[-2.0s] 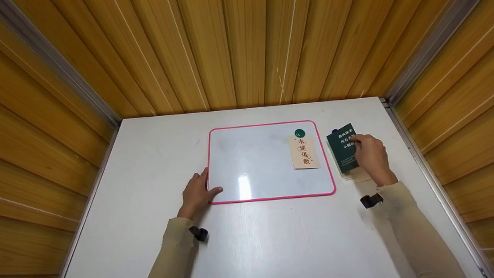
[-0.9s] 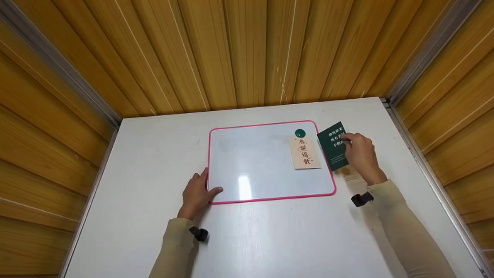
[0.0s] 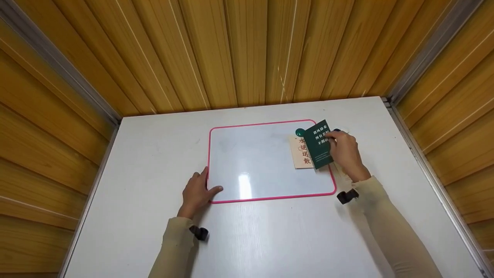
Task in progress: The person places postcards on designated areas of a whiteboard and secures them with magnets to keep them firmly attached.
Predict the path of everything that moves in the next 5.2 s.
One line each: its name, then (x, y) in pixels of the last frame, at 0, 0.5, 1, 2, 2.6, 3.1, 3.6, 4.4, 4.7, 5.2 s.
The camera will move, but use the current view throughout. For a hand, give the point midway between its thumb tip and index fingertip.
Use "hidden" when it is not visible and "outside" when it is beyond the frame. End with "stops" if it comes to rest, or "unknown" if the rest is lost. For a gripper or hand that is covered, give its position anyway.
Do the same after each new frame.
dark green postcard: (319, 144) (306, 145) (293, 143) (276, 146) (270, 148) (270, 150) stops
right hand: (332, 140) (319, 139) (305, 138) (286, 141) (280, 143) (279, 146) (277, 152) (277, 155) stops

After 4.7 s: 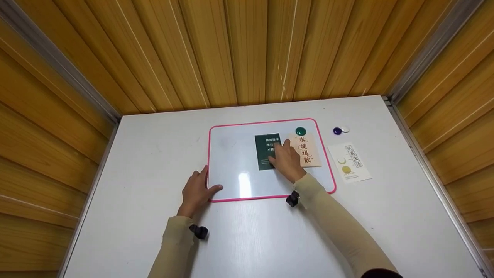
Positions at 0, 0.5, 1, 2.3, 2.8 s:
right hand: (276, 154) (276, 155) (276, 154) (280, 146) (284, 140)

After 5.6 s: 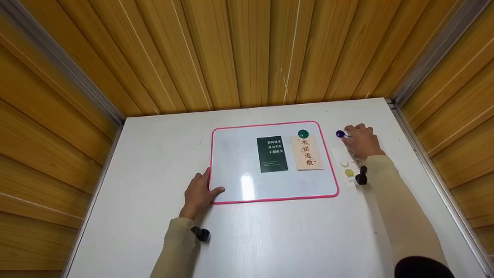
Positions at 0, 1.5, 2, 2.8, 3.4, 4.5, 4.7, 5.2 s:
white round magnet: (348, 134) (349, 133) (349, 134) (349, 130) (346, 128) (332, 124) (327, 123) (317, 123)
right hand: (348, 137) (352, 138) (353, 138) (352, 134) (350, 132) (335, 127) (331, 127) (320, 127)

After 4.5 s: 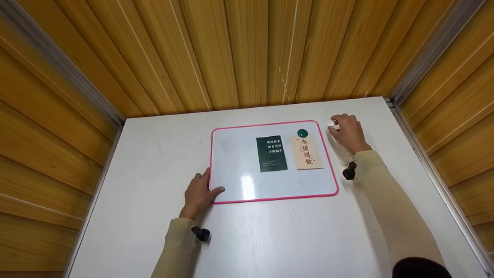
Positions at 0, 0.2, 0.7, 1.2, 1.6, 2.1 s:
white round magnet: (331, 124) (326, 122) (316, 122) (307, 123) (299, 123) (292, 124)
right hand: (334, 126) (330, 126) (319, 126) (310, 126) (302, 126) (295, 127)

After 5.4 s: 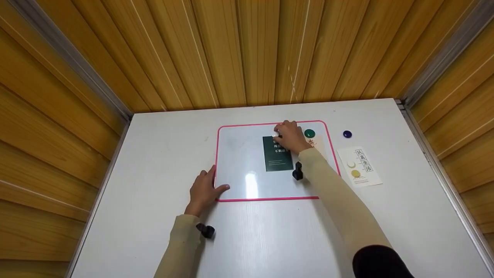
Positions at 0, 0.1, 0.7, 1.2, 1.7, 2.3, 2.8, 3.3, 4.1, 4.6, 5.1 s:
right hand: (277, 137) (277, 137) (277, 137) (277, 134) (281, 133) (290, 133) (301, 139) (315, 143) (342, 152) (355, 158) (358, 162)

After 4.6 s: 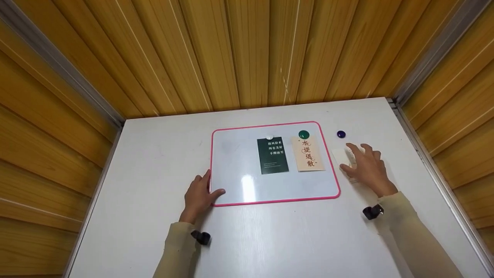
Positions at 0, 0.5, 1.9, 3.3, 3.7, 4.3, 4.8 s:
white postcard with gold moons: (343, 161) (343, 161) (350, 165) (356, 167) (356, 167) (355, 160) (352, 154)
right hand: (349, 158) (352, 162) (352, 165) (365, 157) (367, 155) (367, 148) (365, 142)

